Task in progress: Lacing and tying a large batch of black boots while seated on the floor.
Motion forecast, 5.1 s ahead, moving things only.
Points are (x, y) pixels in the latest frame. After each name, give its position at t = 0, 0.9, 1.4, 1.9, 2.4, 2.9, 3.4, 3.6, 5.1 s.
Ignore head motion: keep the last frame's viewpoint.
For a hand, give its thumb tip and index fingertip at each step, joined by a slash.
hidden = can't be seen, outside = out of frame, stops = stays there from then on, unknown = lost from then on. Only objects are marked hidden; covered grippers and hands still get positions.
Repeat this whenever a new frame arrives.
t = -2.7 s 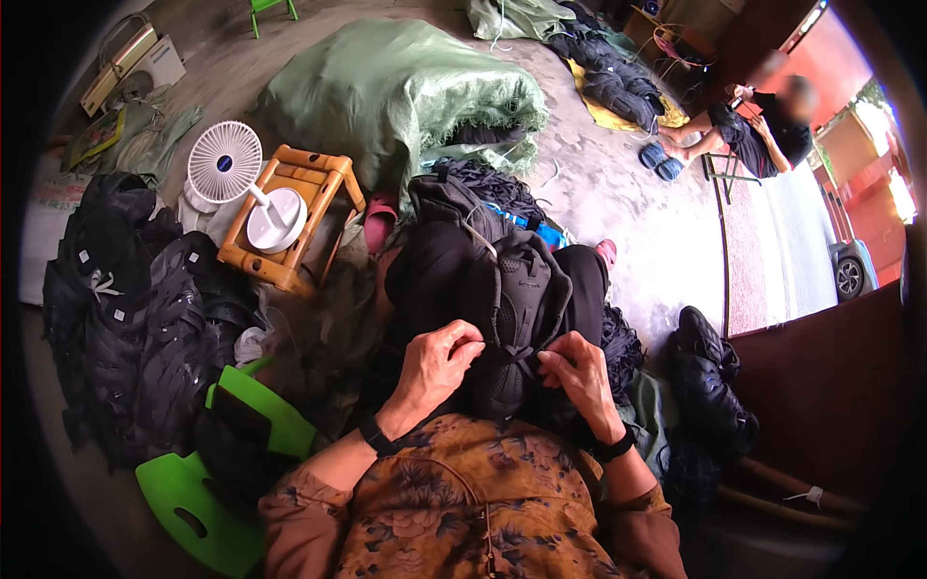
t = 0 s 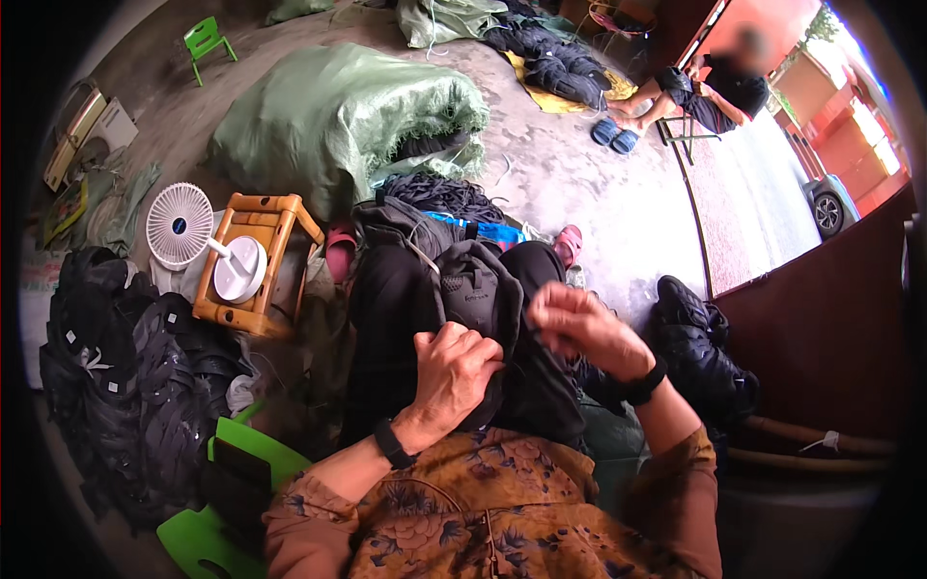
dark grey boot upper: (478, 316) (476, 325) (472, 340) (491, 326) (485, 326) (480, 330) (480, 337) (477, 326) (475, 328)
black shoelace: (519, 352) (533, 304) (529, 308) (645, 313) (622, 307) (616, 322) (615, 320) (526, 341) (578, 300)
left hand: (497, 364)/(495, 357) (452, 356)/(453, 347) (488, 332)/(479, 337) (477, 365)/(474, 353) (465, 351)/(458, 332) (423, 306)/(442, 295) (462, 327)/(465, 322) (454, 369)/(460, 355) (424, 302)/(427, 294)
right hand: (539, 309)/(537, 318) (595, 331)/(584, 328) (490, 342)/(479, 336) (853, 263)/(850, 251) (816, 212)/(806, 200) unknown

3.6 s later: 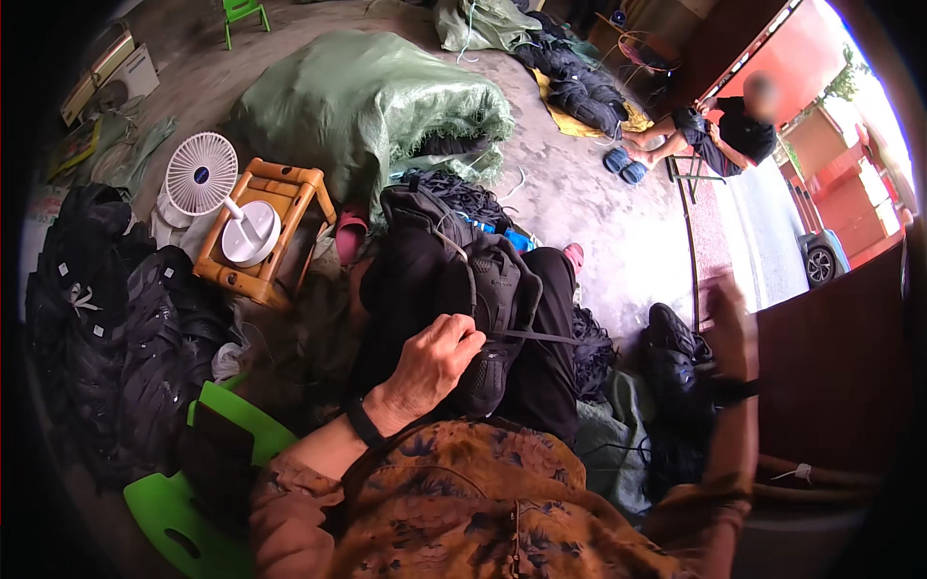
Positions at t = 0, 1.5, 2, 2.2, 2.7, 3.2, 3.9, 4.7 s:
dark grey boot upper: (494, 318) (493, 320) (525, 305) (513, 313) (497, 321) stops
black shoelace: (543, 337) (604, 301) (676, 316) (646, 289) (475, 325) (413, 352) (492, 343) (495, 345)
left hand: (472, 354)/(482, 341) (455, 285)/(461, 277) (558, 355)/(565, 327) (519, 300)/(525, 291) (306, 205)/(315, 206) (55, 322)/(56, 310) (451, 323)/(450, 318) (459, 334)/(459, 332)
right hand: (718, 281)/(707, 284) (717, 253)/(703, 249) unknown

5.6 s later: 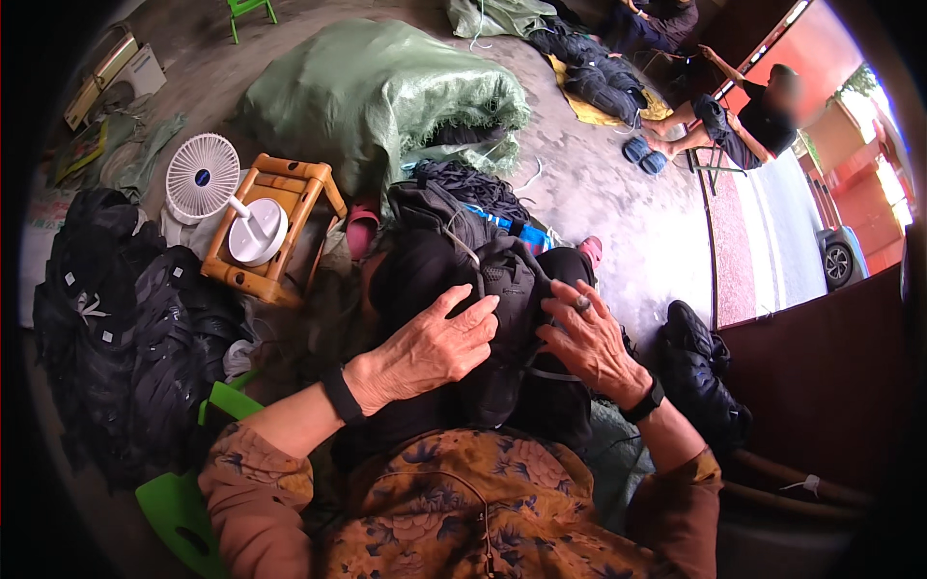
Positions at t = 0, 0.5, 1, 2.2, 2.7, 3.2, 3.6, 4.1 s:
black shoelace: (539, 372) (547, 372) (630, 322) (577, 295) (520, 323) (611, 287) (630, 301) (619, 323)
left hand: (471, 349)/(473, 344) (487, 350)/(488, 340) (501, 352)/(502, 347) (486, 341)/(481, 333) (521, 305)/(505, 321) (501, 300)/(514, 295) (478, 339)/(493, 325) (460, 335)/(470, 325)
right hand: (550, 349)/(542, 330) (530, 340)/(536, 339) (831, 284)/(823, 278) (672, 283)/(664, 277) (536, 327)/(527, 327) (849, 240)/(842, 221) (866, 256)/(862, 239) (870, 299)/(871, 287)

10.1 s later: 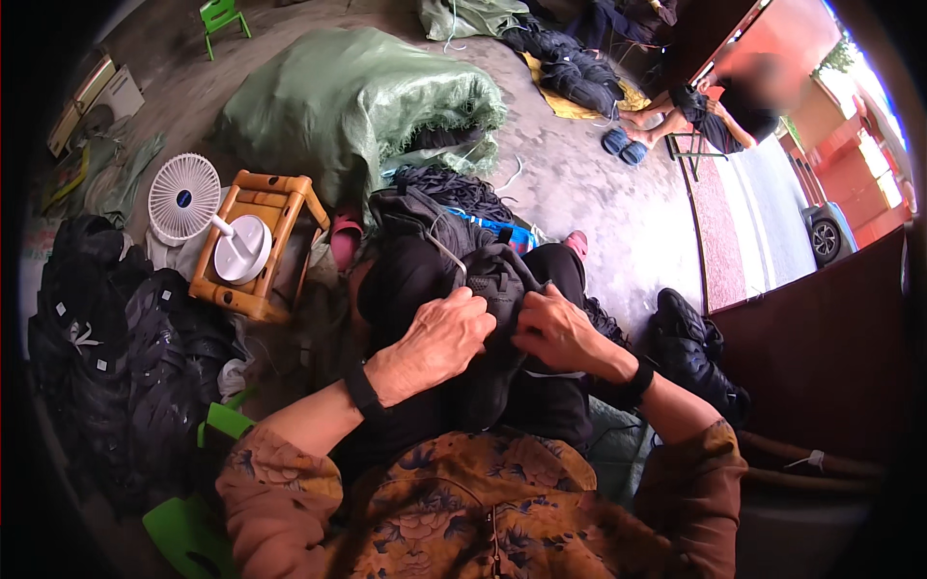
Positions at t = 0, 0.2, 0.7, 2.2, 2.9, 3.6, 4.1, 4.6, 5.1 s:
black shoelace: (539, 372) (541, 349) (594, 320) (544, 316) (607, 288) (617, 290) (612, 298) (534, 331) (505, 343)
left hand: (480, 349)/(479, 334) (482, 353)/(483, 343) (492, 356)/(487, 350) (468, 332)/(459, 327) (480, 300)/(493, 299) (470, 334)/(475, 327) (450, 344)/(470, 331) (408, 191)/(419, 172) (509, 303)/(500, 273)
right hand: (514, 343)/(526, 335) (554, 268)/(554, 276) (786, 284)/(781, 288) (522, 345)/(517, 344) (797, 219)/(782, 216) (836, 200)/(826, 190) (854, 235)/(855, 220) (672, 295)/(664, 282) (521, 350)/(519, 342)

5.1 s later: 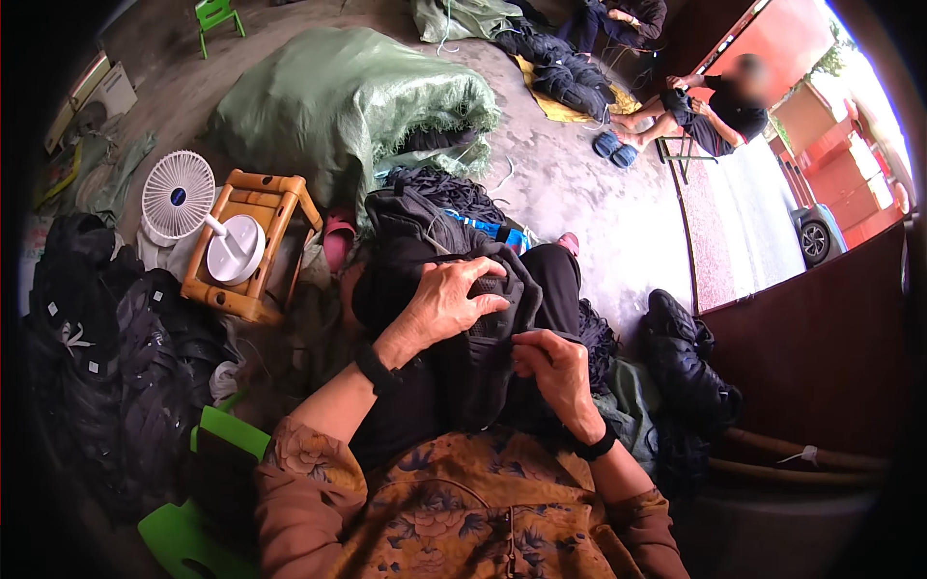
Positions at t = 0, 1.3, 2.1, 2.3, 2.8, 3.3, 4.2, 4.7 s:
black shoelace: (501, 343) (542, 326) (400, 282) (380, 278) (360, 298) (328, 304) (488, 345) (496, 349)
left hand: (505, 303)/(496, 273) (507, 295)/(492, 285) (235, 184)/(276, 165) (155, 132)/(171, 106) (168, 185)/(176, 171) (56, 200)/(66, 175) (467, 324)/(477, 316) (489, 334)/(489, 335)
right hand: (517, 349)/(515, 341) (476, 337)/(505, 331) (543, 276)/(530, 268) (535, 287)/(526, 277) (536, 295)/(522, 291) (519, 293)/(510, 277) (514, 284)/(512, 282) (513, 286)/(513, 285)

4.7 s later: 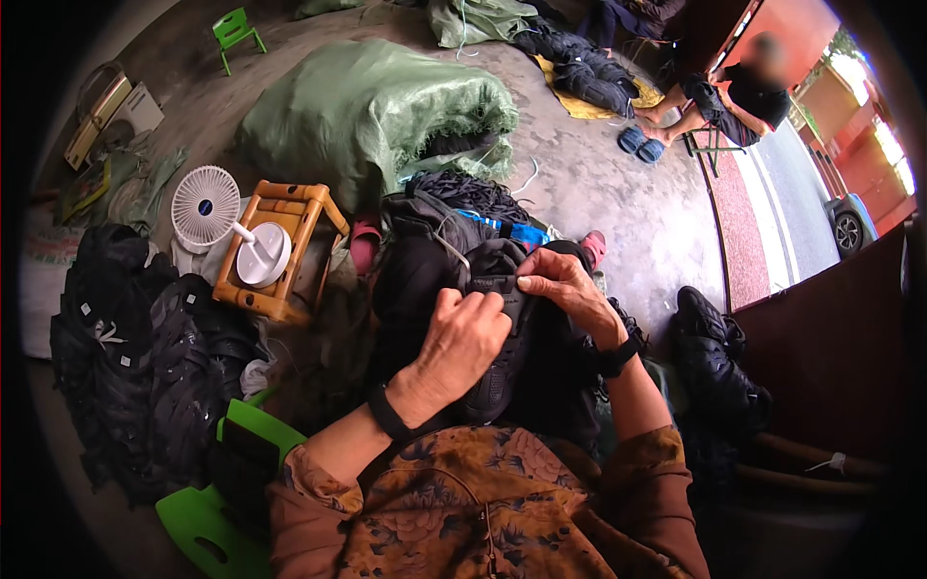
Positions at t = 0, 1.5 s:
black shoelace: (500, 345) (588, 353)
left hand: (493, 330)/(493, 331) (486, 284)/(484, 261)
right hand: (519, 282)/(520, 282) (709, 384)/(720, 382)

